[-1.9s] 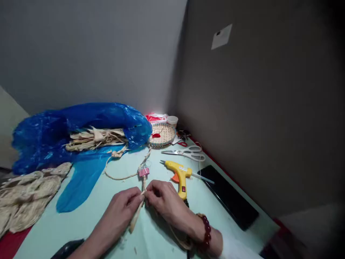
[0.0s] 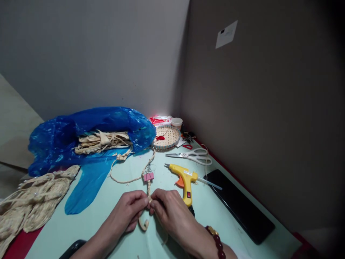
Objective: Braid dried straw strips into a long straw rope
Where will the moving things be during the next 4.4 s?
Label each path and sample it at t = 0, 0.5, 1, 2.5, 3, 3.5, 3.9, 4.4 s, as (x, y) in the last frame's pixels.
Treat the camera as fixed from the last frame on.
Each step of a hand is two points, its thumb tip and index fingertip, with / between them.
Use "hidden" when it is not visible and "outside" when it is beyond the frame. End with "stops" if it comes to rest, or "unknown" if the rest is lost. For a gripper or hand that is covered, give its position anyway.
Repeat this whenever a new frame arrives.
left hand: (152, 197)/(148, 208) (152, 201)/(146, 211) (151, 196)/(148, 212) (150, 223)/(155, 228) (142, 242)/(154, 220) (147, 222)/(153, 213) (154, 200)/(151, 208) (151, 200)/(147, 211)
right hand: (155, 201)/(152, 211) (155, 208)/(157, 216) (153, 231)/(146, 230) (155, 203)/(155, 213) (153, 201)/(148, 212) (153, 200)/(152, 210) (153, 201)/(153, 215) (155, 207)/(155, 216)

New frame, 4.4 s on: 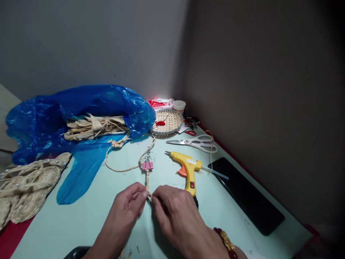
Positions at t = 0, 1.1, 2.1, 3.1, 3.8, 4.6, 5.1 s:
braided straw rope: (148, 181) (145, 182) (144, 185) stops
left hand: (150, 190)/(146, 201) (151, 196)/(150, 199) (138, 210)/(144, 216) (151, 197)/(148, 204) (148, 196)/(143, 210) (148, 200)/(145, 209) (147, 202)/(147, 212)
right hand: (155, 198)/(154, 207) (152, 195)/(149, 206) (143, 199)/(150, 202) (147, 202)/(146, 206) (155, 219)/(155, 226) (152, 192)/(151, 190) (144, 199)/(149, 209)

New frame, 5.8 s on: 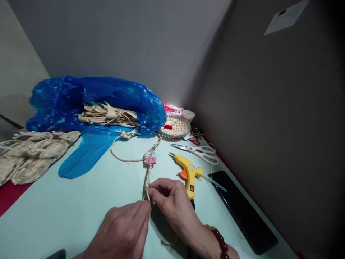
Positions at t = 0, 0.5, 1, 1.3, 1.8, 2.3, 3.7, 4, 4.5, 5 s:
left hand: (144, 214)/(148, 226) (147, 210)/(149, 218) (154, 189)/(149, 194) (151, 191)/(142, 200) (150, 189)/(143, 202) (152, 196)/(146, 206) (143, 213)/(148, 208) (152, 195)/(148, 200) (148, 193)/(146, 204) (149, 193)/(141, 207)
right hand: (150, 192)/(145, 198) (145, 191)/(147, 196) (151, 195)/(148, 202) (158, 196)/(157, 207) (145, 224)/(141, 229) (148, 191)/(148, 203) (146, 199)/(144, 206) (147, 198)/(143, 204) (151, 201)/(153, 211) (151, 220)/(146, 227)

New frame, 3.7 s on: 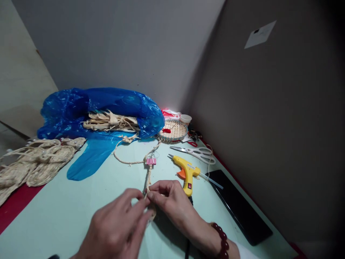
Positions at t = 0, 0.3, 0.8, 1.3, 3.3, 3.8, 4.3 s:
left hand: (145, 206)/(150, 202) (153, 192)/(150, 197) (149, 190)/(148, 201) (150, 191)/(143, 203) unknown
right hand: (147, 195)/(146, 202) (148, 194)/(145, 200) (152, 197)/(154, 206) (152, 212)/(148, 220) unknown

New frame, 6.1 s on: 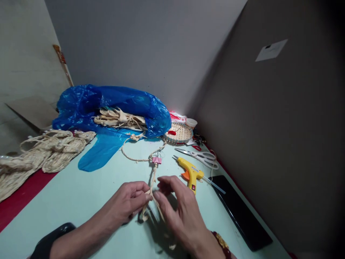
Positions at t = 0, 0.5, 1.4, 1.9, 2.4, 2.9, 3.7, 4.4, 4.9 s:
left hand: (156, 193)/(149, 201) (156, 197)/(149, 209) (149, 222)/(159, 223) (159, 193)/(152, 201) (154, 196)/(145, 203) (156, 195)/(147, 205) (156, 203)/(150, 212) (147, 219)/(154, 217) (154, 224)/(162, 219)
right hand: (155, 198)/(155, 190) (152, 194)/(153, 200) (154, 199)/(153, 204) (154, 197)/(153, 201) (158, 201)/(158, 211) (154, 216)/(151, 220) (155, 194)/(150, 201) (156, 196)/(153, 204) (154, 203)/(151, 204)

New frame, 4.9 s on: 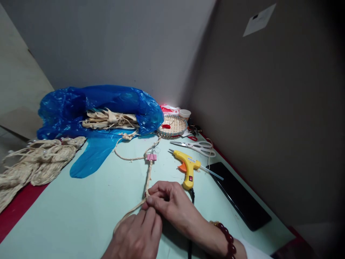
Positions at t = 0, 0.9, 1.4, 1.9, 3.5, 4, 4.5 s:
left hand: (150, 222)/(159, 216) (153, 193)/(148, 200) (149, 197)/(142, 207) (150, 198)/(142, 204) unknown
right hand: (149, 201)/(147, 202) (152, 201)/(151, 206) (150, 213)/(152, 223) (144, 225)/(150, 224) unknown

